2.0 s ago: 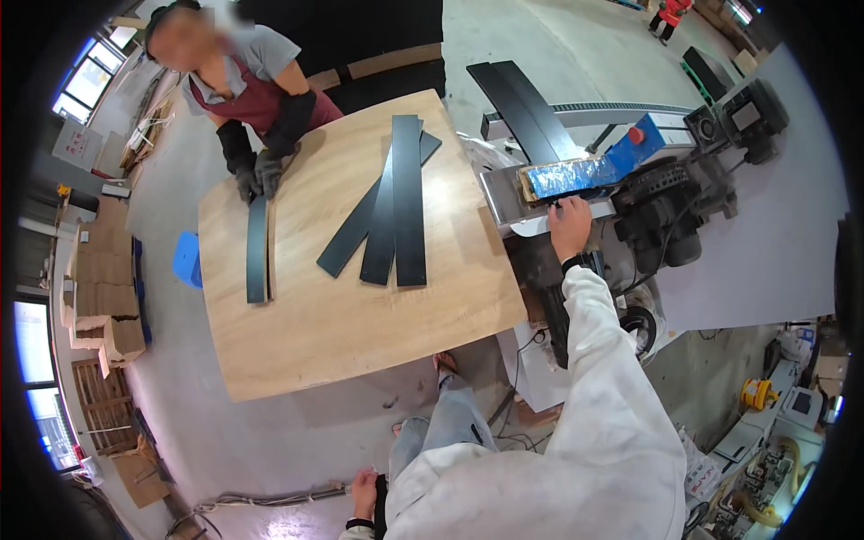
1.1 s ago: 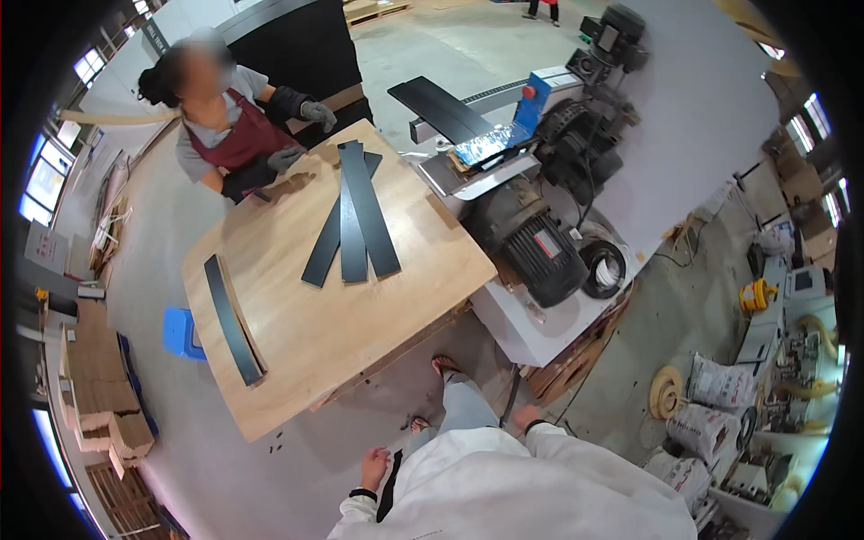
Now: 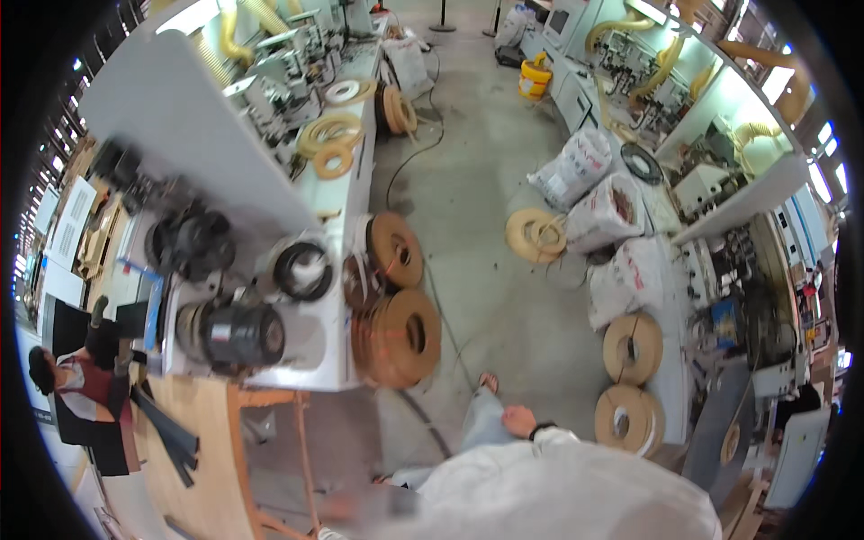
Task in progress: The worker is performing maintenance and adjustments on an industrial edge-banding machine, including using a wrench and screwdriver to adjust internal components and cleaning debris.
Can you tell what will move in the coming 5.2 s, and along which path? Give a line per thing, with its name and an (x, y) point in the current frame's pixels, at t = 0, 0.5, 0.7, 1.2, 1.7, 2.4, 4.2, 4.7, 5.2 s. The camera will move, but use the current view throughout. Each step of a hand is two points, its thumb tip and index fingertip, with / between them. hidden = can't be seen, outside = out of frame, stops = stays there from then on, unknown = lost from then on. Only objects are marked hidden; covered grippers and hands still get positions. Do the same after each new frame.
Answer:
silver open-end wrench: hidden hidden hidden hidden hidden hidden (444, 40) (382, 24) (327, 25)
left hand: (348, 491)/(351, 489) (468, 283)/(466, 277) (438, 285)/(436, 285) (449, 160)/(447, 160) (439, 120)/(438, 121) (490, 52)/(489, 54) (454, 93)/(456, 95) (448, 69)/(447, 72) (462, 59)/(461, 62)
right hand: (503, 413)/(504, 414) (591, 352)/(594, 354) (575, 317)/(570, 323) (539, 233)/(540, 237) (536, 154)/(538, 157) (575, 105)/(574, 105) (453, 40)/(455, 40) (389, 25)/(394, 25) (331, 23)/(334, 27)

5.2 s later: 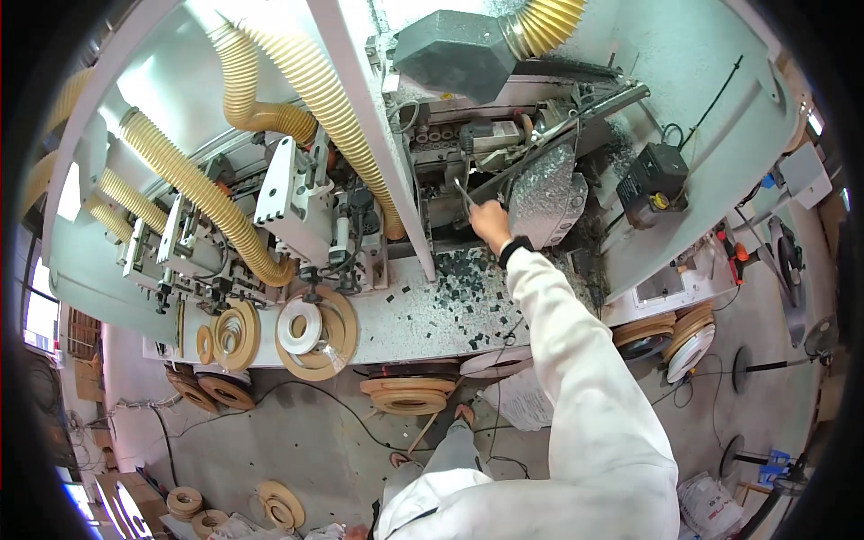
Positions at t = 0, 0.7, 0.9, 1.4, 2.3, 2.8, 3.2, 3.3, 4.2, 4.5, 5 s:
silver open-end wrench: (467, 197) (470, 161) (467, 158) (459, 169) (444, 189) (471, 167) (473, 167) (464, 166) (450, 179) (465, 166) (461, 195)
left hand: (367, 519)/(364, 515) (380, 521)/(378, 520) (382, 522)/(381, 521) (389, 526)/(388, 526) (376, 512)/(377, 513) (375, 502)/(376, 503) (376, 498)/(377, 500) (376, 499)/(377, 500) (373, 502)/(376, 504) (371, 497)/(374, 499) (377, 509)/(382, 510)
right hand: (480, 204)/(483, 216) (468, 166)/(474, 171) (467, 164)/(473, 170) (463, 158)/(467, 164) (444, 193)/(446, 204) (471, 171)/(474, 179) (469, 174)/(472, 183) (467, 176)/(469, 186) (452, 187)/(452, 197) (466, 172)/(470, 186) (465, 204)/(464, 218)

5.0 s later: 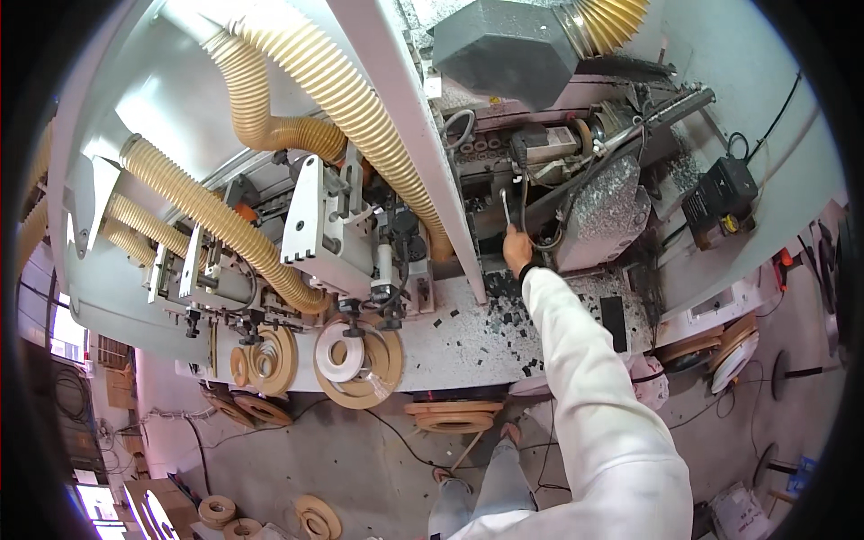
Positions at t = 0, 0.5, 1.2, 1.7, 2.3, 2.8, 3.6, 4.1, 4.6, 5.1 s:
silver open-end wrench: (506, 212) (499, 241) (505, 178) hidden hidden hidden (518, 181) (495, 185) (476, 210) (517, 175)
left hand: outside/(423, 539) (425, 537)/outside outside outside/(442, 539) outside outside outside outside/(441, 538) outside (432, 537)/(441, 537)
right hand: (511, 223)/(510, 236) (512, 263)/(518, 264) (514, 184)/(521, 184) (512, 166)/(521, 163) (500, 161)/(505, 158) (466, 223)/(472, 228) (520, 191)/(520, 197) (499, 195)/(500, 201) (471, 218)/(472, 223) (516, 184)/(516, 188)

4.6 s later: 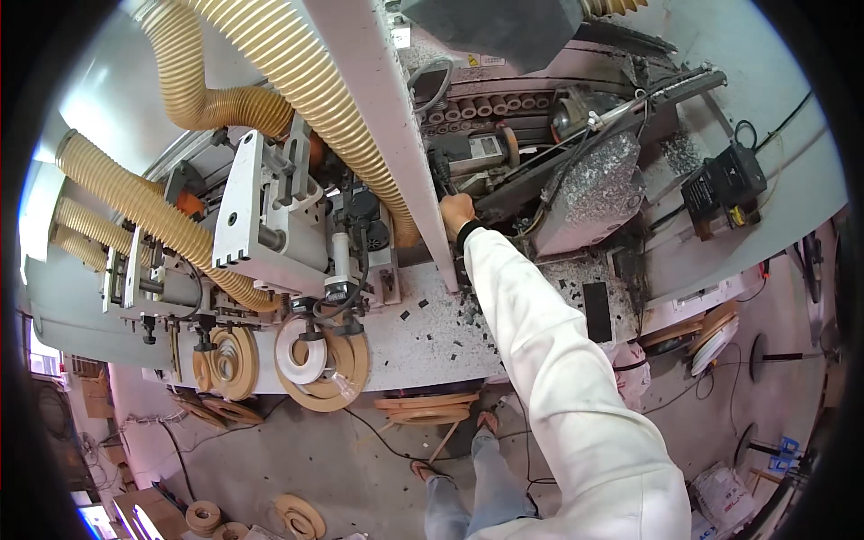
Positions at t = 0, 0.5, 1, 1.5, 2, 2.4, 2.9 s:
silver open-end wrench: (447, 189) (496, 149) (485, 142) (465, 163) (472, 169) (477, 173) (485, 153)
left hand: outside outside (414, 537)/(418, 534) outside outside (403, 522)/(411, 520) outside
right hand: (441, 198)/(443, 204) (495, 159)/(495, 164) (489, 153)/(494, 157) (469, 174)/(472, 180) (439, 195)/(442, 203) (461, 183)/(466, 198) (487, 164)/(490, 178)

